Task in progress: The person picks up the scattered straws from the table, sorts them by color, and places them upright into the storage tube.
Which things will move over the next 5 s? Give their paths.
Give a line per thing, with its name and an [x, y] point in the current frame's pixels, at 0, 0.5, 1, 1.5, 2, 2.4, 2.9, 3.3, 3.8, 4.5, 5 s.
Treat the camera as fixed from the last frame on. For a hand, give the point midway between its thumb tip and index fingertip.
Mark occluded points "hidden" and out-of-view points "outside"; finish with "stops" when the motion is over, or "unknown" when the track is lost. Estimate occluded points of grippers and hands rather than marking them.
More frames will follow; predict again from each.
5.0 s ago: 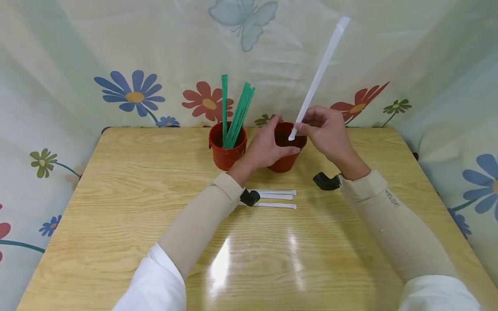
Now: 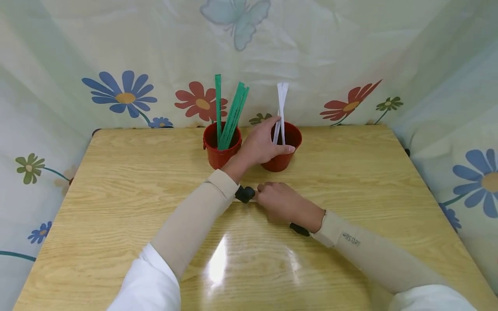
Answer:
white paper-wrapped straw: [255, 200] [251, 221] [285, 156] [321, 82] [306, 91] [297, 95] [288, 114] stops
white paper-wrapped straw: [259, 192] [259, 192] [259, 192] [259, 192] [259, 192] [259, 192] [259, 192] [259, 192] [252, 209] [300, 157] [319, 89]
right hand: [276, 205] [293, 214] [307, 184] [311, 124] [307, 120] [304, 123] [299, 160] [277, 195] [298, 209] [322, 181] [316, 132]

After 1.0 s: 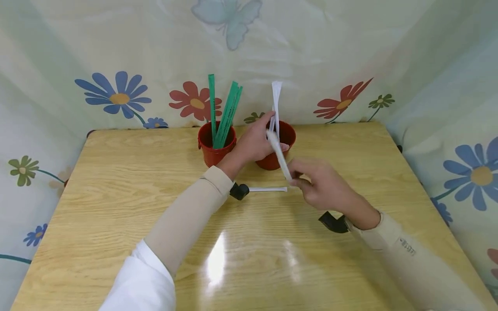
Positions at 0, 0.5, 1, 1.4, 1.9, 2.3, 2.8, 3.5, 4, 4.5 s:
white paper-wrapped straw: [279, 155] [312, 81] [299, 89] [290, 94] [281, 113] stops
white paper-wrapped straw: [254, 189] [254, 189] [254, 189] [254, 189] [254, 189] [254, 189] [247, 208] [293, 155] [309, 88] [300, 86]
right hand: [300, 182] [303, 122] [300, 118] [298, 121] [292, 158] [272, 193] [293, 206] [315, 178] [308, 130] [300, 121]

